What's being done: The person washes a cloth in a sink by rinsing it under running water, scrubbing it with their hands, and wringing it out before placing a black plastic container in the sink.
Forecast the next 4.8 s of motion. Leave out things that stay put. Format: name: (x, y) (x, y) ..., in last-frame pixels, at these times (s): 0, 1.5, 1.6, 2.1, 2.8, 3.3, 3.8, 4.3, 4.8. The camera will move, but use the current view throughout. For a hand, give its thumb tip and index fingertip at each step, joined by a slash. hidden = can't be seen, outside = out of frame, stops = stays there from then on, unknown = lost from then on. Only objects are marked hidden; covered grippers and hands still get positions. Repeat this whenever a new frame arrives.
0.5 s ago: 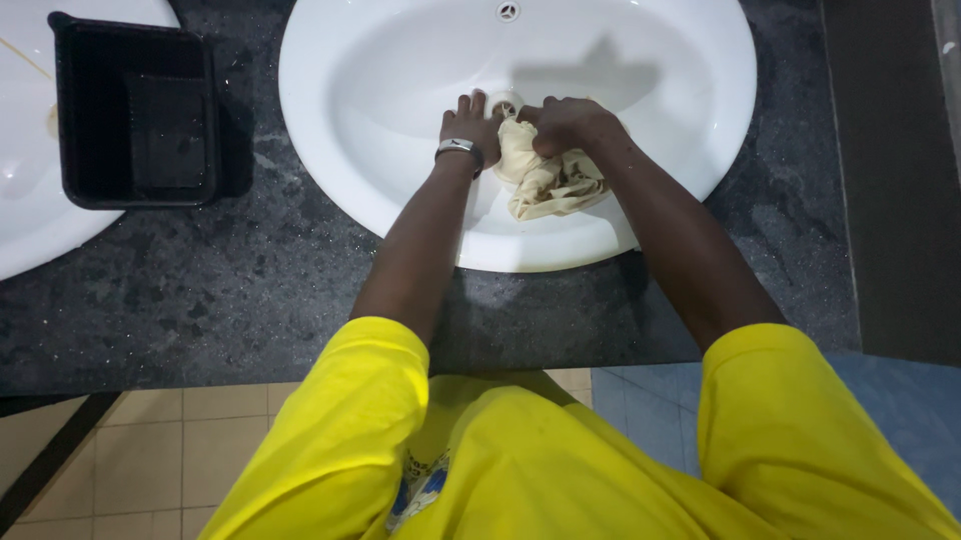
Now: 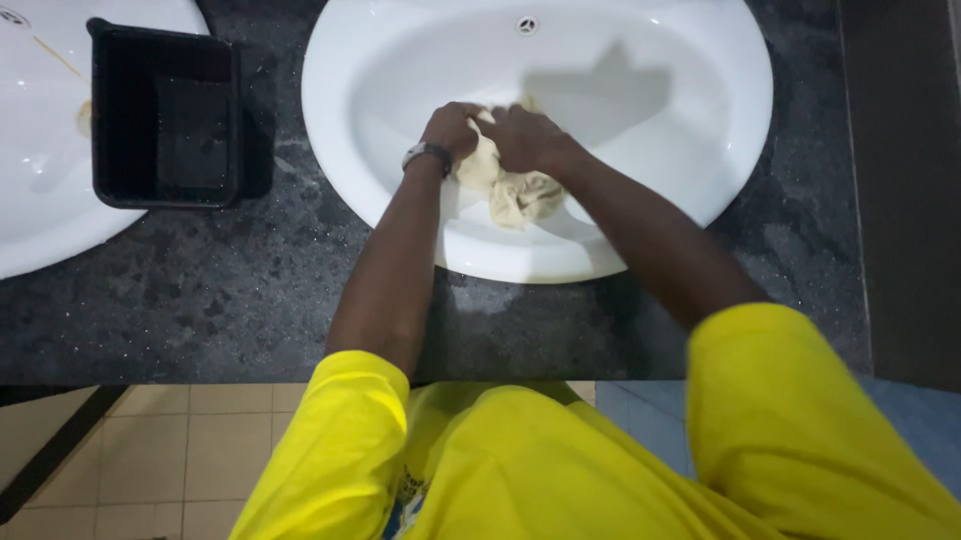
cream cloth: (506, 177) (657, 64) (681, 60) (621, 60) (716, 89) (640, 54) (648, 254) (513, 244) (563, 213)
left hand: (470, 130)/(487, 111) (439, 86)/(430, 19) (446, 86)/(431, 18) (450, 96)/outside (443, 81)/outside (447, 90)/outside (486, 156)/(477, 115) (498, 204)/(469, 182) (572, 269)/(537, 168)
right hand: (505, 154)/(477, 117) (629, 109)/(664, 28) (652, 112)/(683, 33) (634, 50)/outside (699, 112)/(746, 18) (666, 65)/outside (686, 262)/(689, 214) (527, 276)/(550, 225) (572, 212)/(598, 191)

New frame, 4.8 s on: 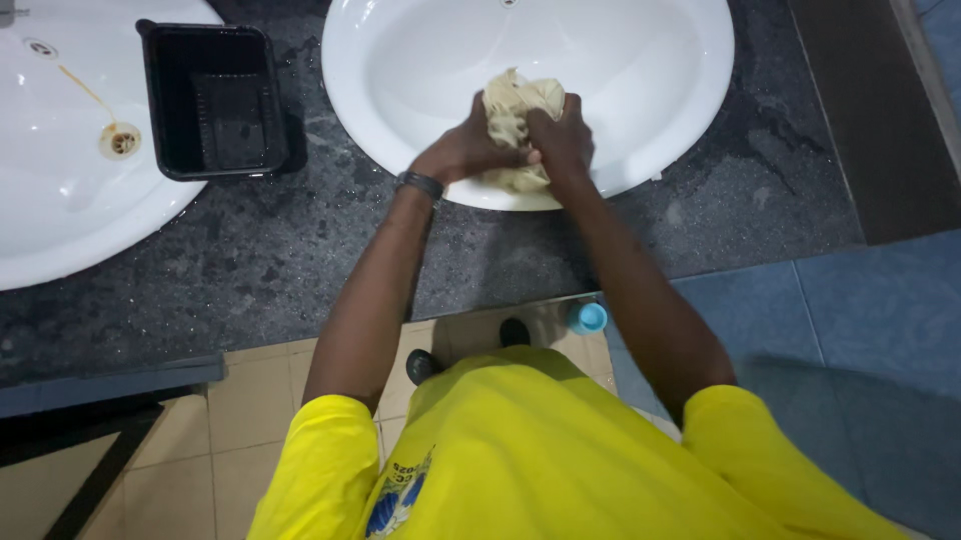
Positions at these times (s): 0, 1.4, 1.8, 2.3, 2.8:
cream cloth: (520, 120) (477, 133) (403, 134) outside outside
left hand: (533, 163)/(491, 84) (487, 181)/(470, 161) (367, 106)/(355, 72) (448, 2)/outside outside
right hand: (528, 116)/(549, 100) (474, 129)/(487, 82) (419, 177)/(422, 102) outside outside

